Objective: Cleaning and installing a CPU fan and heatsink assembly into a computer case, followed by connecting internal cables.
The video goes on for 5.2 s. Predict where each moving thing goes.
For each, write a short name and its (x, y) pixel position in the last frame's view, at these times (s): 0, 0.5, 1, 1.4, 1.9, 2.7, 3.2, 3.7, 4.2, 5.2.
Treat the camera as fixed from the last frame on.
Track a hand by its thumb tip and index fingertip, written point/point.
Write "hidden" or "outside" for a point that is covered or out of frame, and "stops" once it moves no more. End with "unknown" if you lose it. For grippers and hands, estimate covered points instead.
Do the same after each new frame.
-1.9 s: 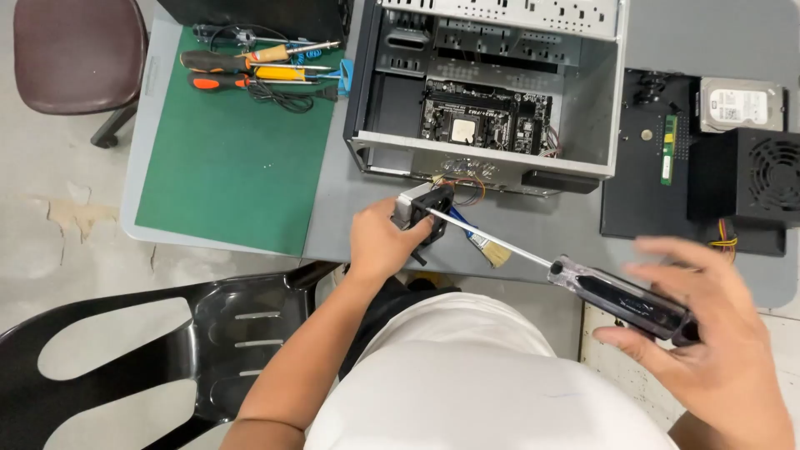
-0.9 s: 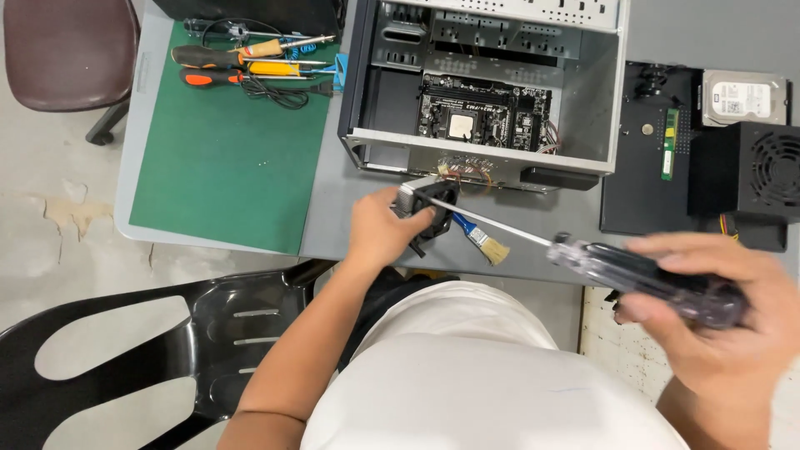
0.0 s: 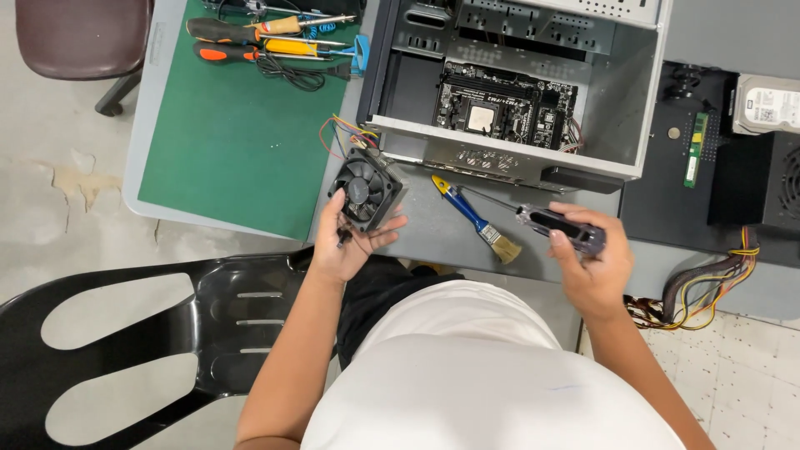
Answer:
CPU fan and heatsink assembly: (365, 190) (385, 167) (374, 155) (364, 155) (353, 150) (387, 168) (394, 171) (402, 175) (396, 172) (394, 195)
long screwdriver with clear and black handle: (535, 219) (572, 283) (589, 300) (590, 283) (598, 266) (613, 288) (616, 294) (596, 295) (568, 287) (507, 287)
left hand: (341, 192)/(384, 193) (364, 179)/(410, 165) (356, 170)/(403, 164) (344, 170)/(392, 157) (334, 168)/(373, 145) (374, 187)/(370, 186) (380, 188)/(377, 192) (390, 190)/(385, 186) (386, 186)/(381, 182) (382, 205)/(382, 214)
right hand: (555, 227)/(572, 221) (657, 324)/(671, 296) (690, 351)/(701, 317) (691, 317)/(689, 291) (702, 291)/(687, 270) (743, 351)/(739, 307) (747, 357)/(743, 313) (700, 357)/(729, 323) (650, 351)/(704, 318) (572, 345)/(579, 314)

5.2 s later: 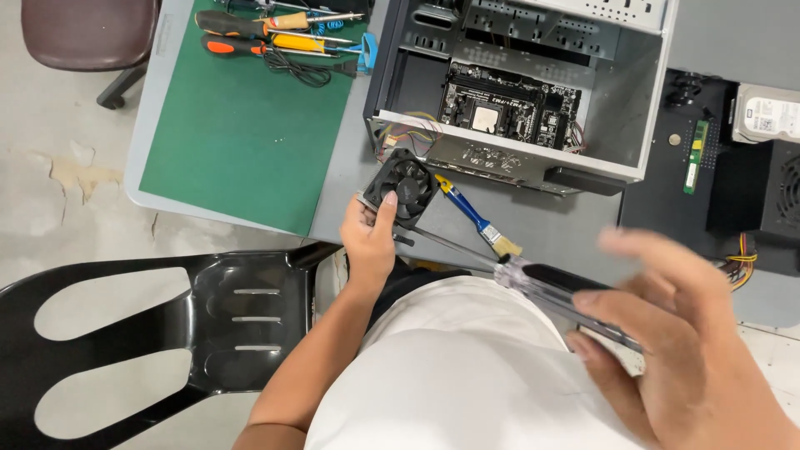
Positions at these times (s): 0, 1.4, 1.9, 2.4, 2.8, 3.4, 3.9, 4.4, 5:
CPU fan and heatsink assembly: (401, 189) (412, 205) (411, 204) (410, 201) (417, 204) (418, 207) (413, 202) (413, 218) (392, 211)
long screwdriver with clear and black handle: (519, 275) (483, 241) (481, 244) (480, 237) (485, 223) (493, 229) (491, 238) (477, 255) (506, 210)
left hand: (390, 198)/(389, 207) (395, 208)/(392, 229) (396, 206)/(394, 226) (396, 200)/(401, 215) (401, 203)/(389, 228) (404, 206)/(397, 228) (398, 203)/(391, 226) (399, 216)/(392, 239) (379, 207)/(365, 215)
right hand: (582, 334)/(592, 301) (529, 270)/(503, 234) (508, 281)/(518, 221) (508, 265)/(515, 224) (510, 253)/(504, 195) (528, 263)/(506, 198) (525, 264)/(540, 219) (501, 274)/(506, 233) (529, 218)/(532, 201)

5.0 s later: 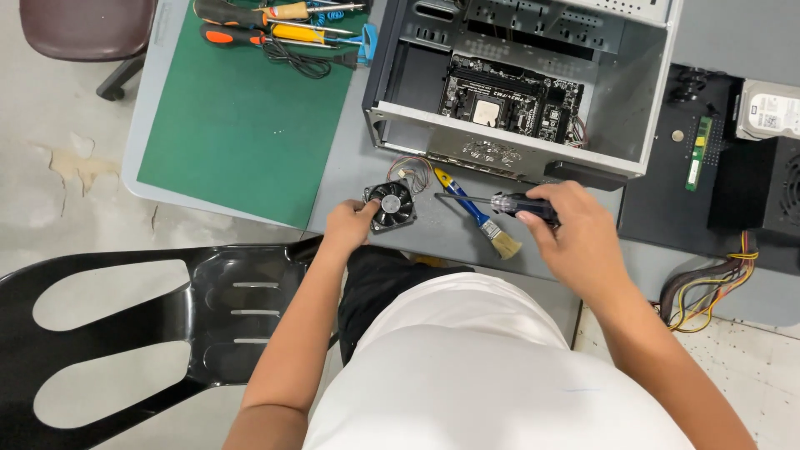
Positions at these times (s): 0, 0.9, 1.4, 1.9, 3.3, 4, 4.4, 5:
long screwdriver with clear and black handle: (504, 204) (515, 207) (547, 213) (504, 197) (559, 240) (536, 236) (530, 240) (479, 208)
left hand: (377, 201)/(363, 208) (385, 202)/(383, 194) (408, 208)/(408, 192) (408, 210)/(420, 206) (405, 185)/(414, 168) (381, 161)/(381, 147) (376, 154)/(376, 141) (338, 112)/(333, 103)
right hand: (527, 212)/(530, 195) (537, 217)/(543, 201) (590, 230)/(600, 214) (523, 213)/(530, 201) (620, 271)/(626, 257) (590, 274)/(599, 256) (573, 279)/(589, 259) (528, 250)/(539, 237)

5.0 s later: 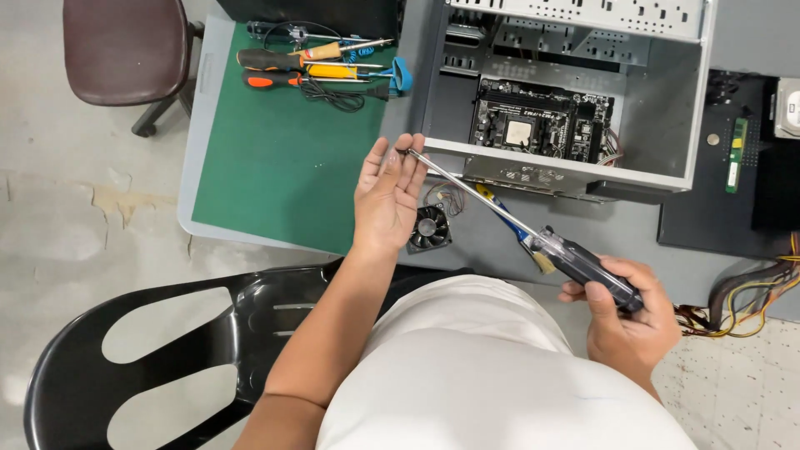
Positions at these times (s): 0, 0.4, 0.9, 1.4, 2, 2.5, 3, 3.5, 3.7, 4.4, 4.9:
long screwdriver with clear and black handle: (539, 240) (505, 260) (535, 271) (482, 238) (410, 218) (406, 209) (411, 214) (424, 222) (411, 226) (421, 226) (428, 226)
left hand: (393, 156)/(385, 146) (383, 165)/(381, 151) (428, 244)/(415, 192) (429, 252)/(422, 207) stops
right hand: (595, 280)/(602, 266) (557, 309)/(582, 293) (610, 299)/(642, 289) (543, 256)/(569, 245) (480, 252)/(475, 211) (451, 230)/(468, 202) (459, 240)/(476, 219) (516, 259)/(472, 225) (438, 254)/(486, 244) (464, 266)/(468, 214) (463, 241)/(512, 243)

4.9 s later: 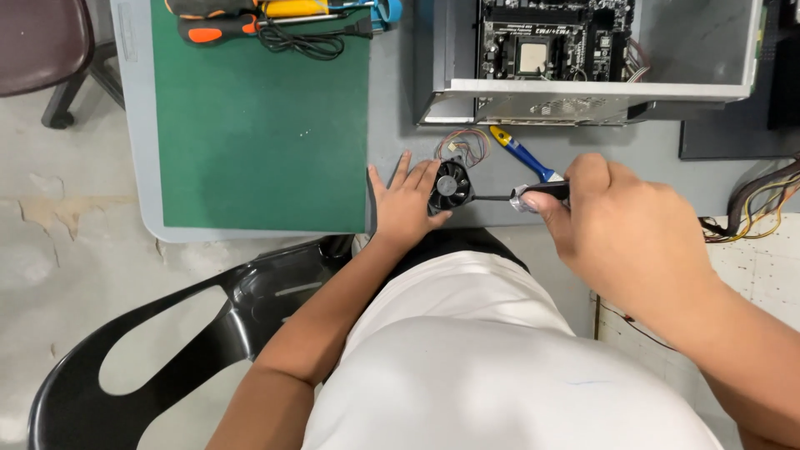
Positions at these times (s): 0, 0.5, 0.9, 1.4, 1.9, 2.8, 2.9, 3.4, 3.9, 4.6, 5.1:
CPU fan and heatsink assembly: (449, 185) (448, 185) (447, 185) (448, 185) (449, 182) (441, 184) (441, 184) (444, 175) (427, 185) (481, 168) (468, 153)
long screwdriver with clear and black handle: (525, 198) (535, 202) (526, 207) (523, 205) (573, 196) (304, 156) (310, 157) (313, 163) stops
blue and yellow paintbrush: (530, 161) (530, 161) (530, 161) (530, 161) (530, 161) (526, 154) (528, 160) (597, 190) (622, 265) (677, 349) (695, 318)
left hand: (447, 214)/(436, 161) (449, 215)/(436, 161) (449, 214)/(436, 160) (451, 214)/(436, 161) (452, 213)/(435, 159) (326, 164)/(303, 170) (330, 165)/(303, 167) (461, 202)/(438, 146) (406, 150)/(454, 121) (450, 136)/(500, 94) (451, 123)/(484, 84)
right hand: (533, 201)/(594, 193) (548, 202)/(594, 205) (564, 229)/(553, 210) (538, 226)/(536, 204) (596, 185)/(636, 178) (527, 172)/(531, 146) (531, 178)/(535, 155) (584, 187)/(576, 183) (491, 214)/(495, 190) (497, 244)/(503, 230) (549, 216)/(540, 206)

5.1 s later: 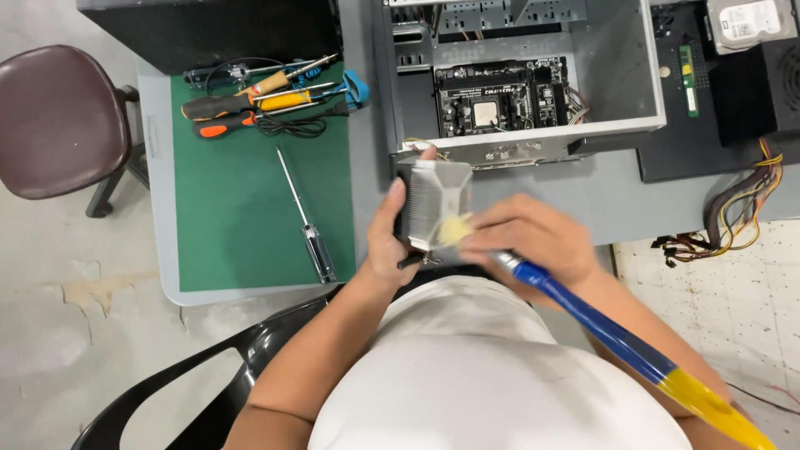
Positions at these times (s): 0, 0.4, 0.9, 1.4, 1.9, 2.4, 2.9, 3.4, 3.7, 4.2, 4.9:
CPU fan and heatsink assembly: (434, 205) (458, 170) (525, 77) (526, 59) (518, 61) (523, 54) (484, 114) (481, 120) (481, 120) (496, 120) (497, 118)
blue and yellow paintbrush: (594, 323) (520, 215) (526, 183) stops
left hand: (400, 184)/(428, 150) (490, 201)/(435, 97) (596, 56)/(478, 29) (499, 56)/(494, 56) (520, 127)/(518, 128) (526, 143)/(528, 143) (574, 158)/(565, 163) (443, 152)/(429, 148) (441, 111)/(439, 108) (483, 136)/(489, 77) (490, 129)/(491, 88)
right hand: (473, 250)/(465, 242) (551, 222)/(545, 211) (544, 117)/(593, 22) (538, 80)/(541, 13) (534, 65)/(544, 5) (542, 57)/(552, 5) (505, 123)/(490, 74) (502, 130)/(483, 76) (506, 131)/(483, 80) (527, 109)/(523, 95) (526, 109)/(526, 100)

